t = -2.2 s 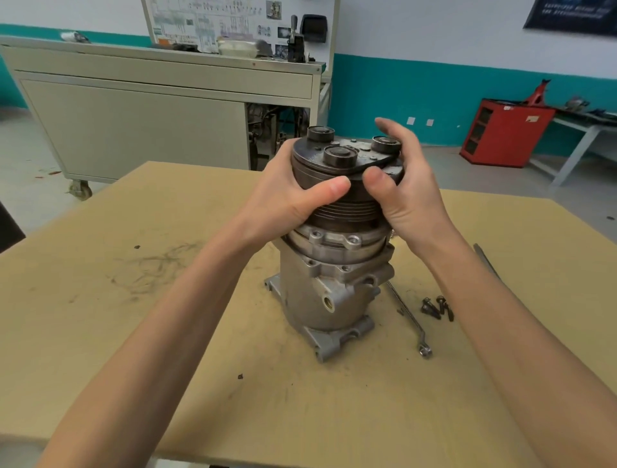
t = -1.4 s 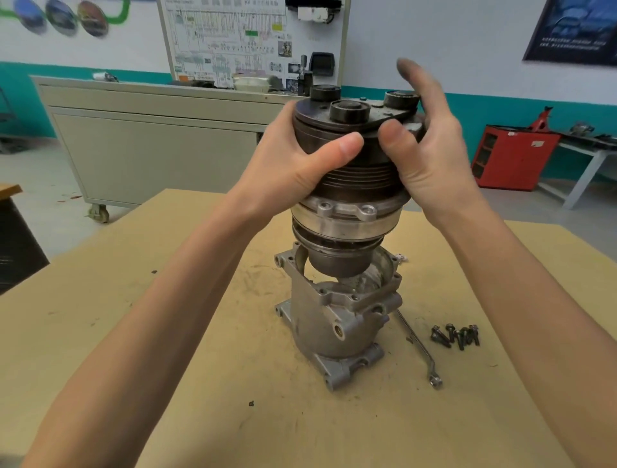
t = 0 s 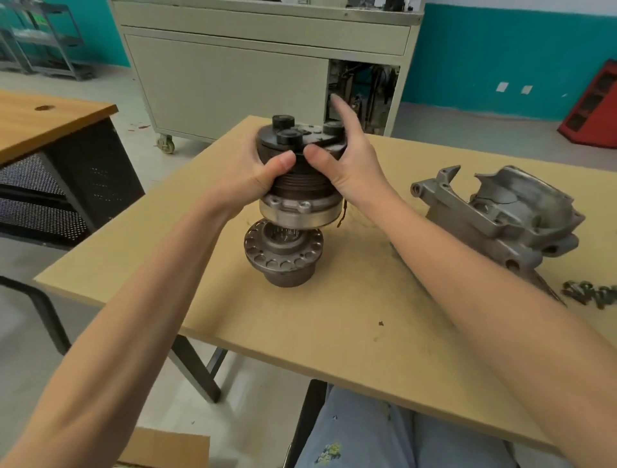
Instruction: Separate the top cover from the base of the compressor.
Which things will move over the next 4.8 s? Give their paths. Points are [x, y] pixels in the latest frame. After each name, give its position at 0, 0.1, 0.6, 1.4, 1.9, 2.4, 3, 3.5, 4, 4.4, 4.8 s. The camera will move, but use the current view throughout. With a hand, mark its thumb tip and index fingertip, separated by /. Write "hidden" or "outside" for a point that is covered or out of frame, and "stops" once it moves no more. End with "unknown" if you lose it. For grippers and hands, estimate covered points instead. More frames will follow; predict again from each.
compressor top cover with black pulley: [301, 183] [302, 187] [287, 193] [285, 208] [278, 203] [290, 205] [289, 209] [290, 189] [302, 172] [281, 163] [286, 163]
left hand: [320, 151]/[309, 136] [320, 164]/[292, 136] [299, 160]/[281, 136] [302, 185]/[264, 138] [291, 170]/[249, 140] [308, 186]/[268, 148] [303, 187]/[270, 149] [298, 166]/[281, 137] [310, 140]/[293, 120] [286, 137]/[273, 123] [289, 146]/[268, 118]
right hand: [296, 146]/[332, 101] [301, 156]/[333, 111] [280, 149]/[319, 99] [289, 179]/[324, 118] [274, 154]/[298, 89] [290, 180]/[341, 103] [282, 182]/[322, 103] [278, 160]/[329, 99] [293, 134]/[346, 95] [270, 127]/[321, 86] [280, 125]/[322, 92]

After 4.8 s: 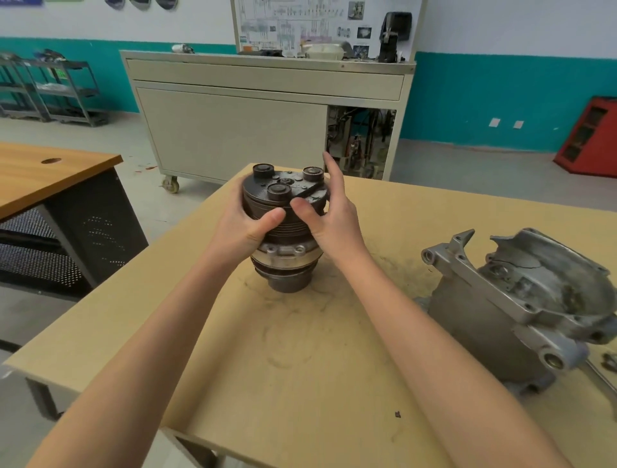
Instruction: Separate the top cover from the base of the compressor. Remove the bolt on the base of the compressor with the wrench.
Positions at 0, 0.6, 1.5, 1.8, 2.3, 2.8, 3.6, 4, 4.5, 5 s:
compressor top cover with black pulley: [285, 227] [305, 213] [296, 225] stops
gray metal compressor base: [516, 311] [516, 311] [516, 311] [525, 331] [565, 335] [590, 342] [611, 371] [596, 367] [554, 300] [539, 325]
left hand: [288, 212]/[266, 178] [317, 198]/[282, 172] [421, 235]/[394, 207] [510, 275]/[473, 273] [524, 314]/[519, 287] [572, 379]/[545, 266] [560, 377]/[480, 304] [591, 338]/[553, 346] [566, 363]/[508, 264] [566, 400]/[487, 266]
right hand: [278, 192]/[321, 153] [324, 183]/[343, 173] outside [585, 238]/[567, 266] [616, 303]/outside outside outside outside/[574, 348] [574, 340]/[576, 281] [582, 386]/[576, 299]

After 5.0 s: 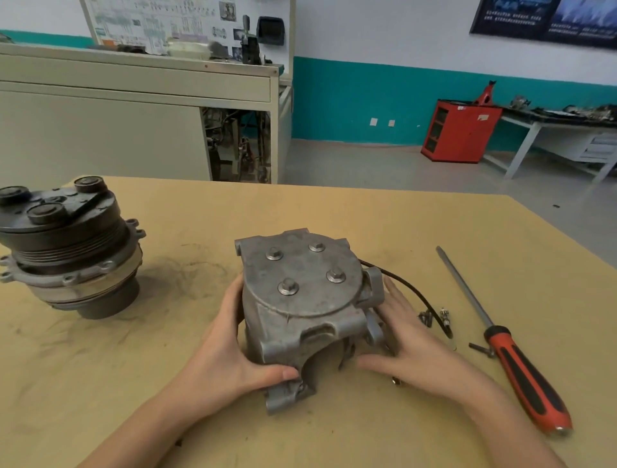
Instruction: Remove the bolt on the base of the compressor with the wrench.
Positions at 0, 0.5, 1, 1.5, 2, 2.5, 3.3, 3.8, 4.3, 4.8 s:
silver ring wrench: [394, 379] [394, 361] [433, 377] [466, 367] [399, 279] [446, 194] [294, 188] [246, 224] [233, 233] [265, 229]
left hand: [304, 383]/[259, 263] [300, 389]/[251, 261] [301, 384]/[260, 263] [302, 379]/[261, 260] [305, 377]/[258, 259] [233, 310]/[213, 235] [297, 92]/[277, 104] [215, 135]/[229, 155] [225, 173]/[210, 167] [268, 172]/[258, 166]
right hand: [350, 357]/[352, 277] [367, 321]/[385, 331] [423, 377]/[450, 404] [485, 410]/[480, 419] [394, 268]/[377, 268] [410, 209]/[400, 207] [286, 193]/[283, 220] [242, 216]/[245, 238] [237, 239]/[262, 243] [320, 331]/[343, 201]

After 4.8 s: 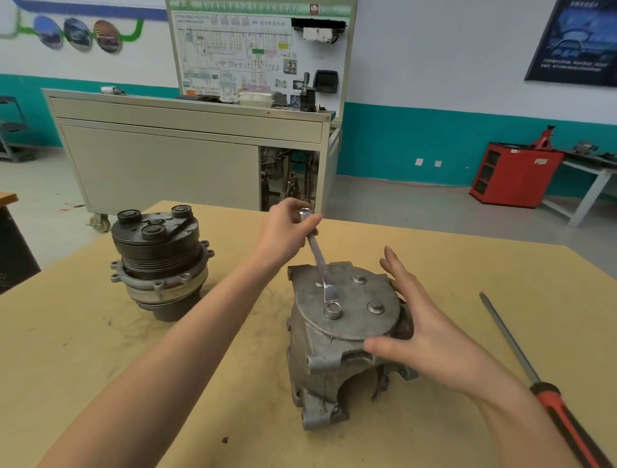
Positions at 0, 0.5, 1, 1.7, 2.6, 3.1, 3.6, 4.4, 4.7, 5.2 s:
gray metal compressor base: [345, 336] [351, 339] [351, 337] [351, 340] [348, 332] [357, 327] [359, 360] [372, 350] [369, 344] [365, 343]
silver ring wrench: [318, 259] [347, 260] [354, 259] [261, 278] [252, 294] [356, 336] [471, 268] [254, 288] [344, 379] [316, 287]
silver hex bolt: [333, 311] [332, 309] [331, 307] [334, 311] [330, 298] [333, 302] [339, 304] [348, 308] [346, 309] [343, 303]
left hand: [320, 210]/[312, 204] [373, 220]/[362, 206] [387, 218]/[377, 212] [215, 246]/[187, 258] [188, 285]/[162, 303] [465, 414]/[394, 408] [481, 258]/[479, 245] [198, 256]/[175, 281] [385, 459]/[326, 457] [493, 261]/[479, 250]
right hand: [359, 351]/[386, 241] [391, 336]/[415, 242] [370, 346]/[396, 255] [370, 340]/[391, 265] [360, 318]/[385, 275] [426, 301]/[423, 278] [376, 338]/[388, 299] [402, 349]/[413, 306] [414, 348]/[427, 309] [461, 331]/[468, 312]

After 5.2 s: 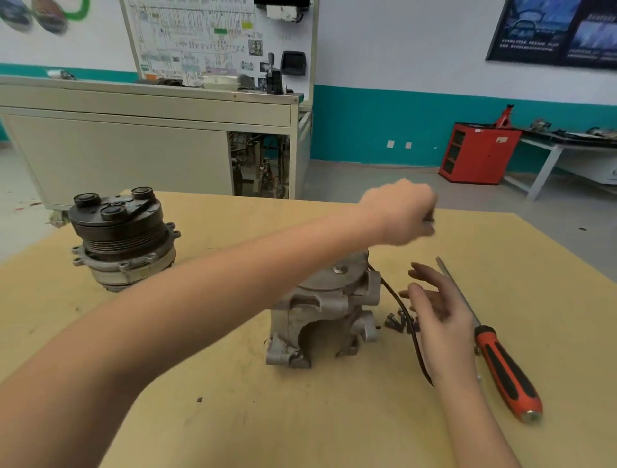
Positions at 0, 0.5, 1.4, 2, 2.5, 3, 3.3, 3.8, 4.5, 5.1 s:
silver ring wrench: [275, 252] [269, 225] [460, 316] [278, 223] [246, 291] [309, 236] [325, 223] [223, 246] [470, 285] [254, 223]
left hand: [434, 221]/[424, 212] [246, 191]/[230, 182] [469, 320]/[435, 304] [276, 181]/[269, 194] [220, 292]/[218, 313] unknown
right hand: [408, 284]/[412, 265] [401, 289]/[398, 271] [398, 299]/[405, 292] [405, 293]/[401, 278] [399, 297]/[393, 283] [397, 298]/[394, 294] [401, 299]/[396, 283] [397, 301]/[391, 285] [398, 299]/[396, 302] [401, 296]/[396, 282]

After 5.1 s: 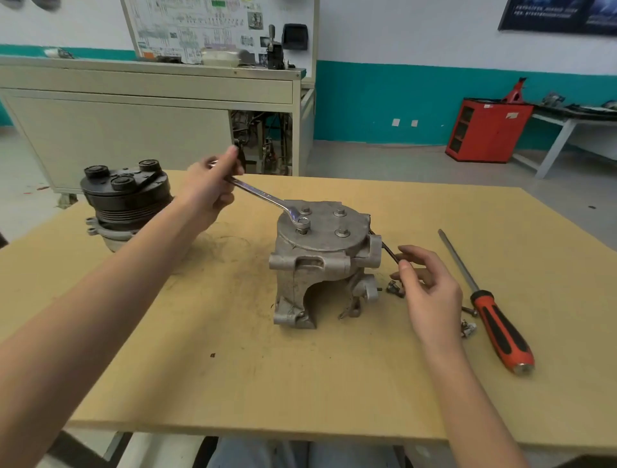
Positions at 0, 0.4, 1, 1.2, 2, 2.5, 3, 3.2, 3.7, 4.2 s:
silver ring wrench: [258, 193] [224, 220] [333, 199] [357, 194] [225, 232] [335, 227] [287, 189] [244, 198] [289, 254] hidden
left hand: [237, 149]/[236, 163] [156, 185]/[168, 214] [489, 221]/[443, 223] [402, 170]/[387, 181] [176, 222]/[194, 226] [486, 247]/[449, 241] [292, 142]/[287, 166] [210, 158]/[214, 184] [313, 290]/[285, 287] [431, 181]/[407, 186]
right hand: [401, 260]/[397, 246] [403, 260]/[399, 246] [406, 262]/[401, 261] [406, 262]/[404, 245] [404, 261]/[412, 237] [410, 260]/[411, 261] [408, 261]/[417, 237] [407, 261]/[414, 237] [406, 261]/[414, 238] [415, 261]/[426, 238]

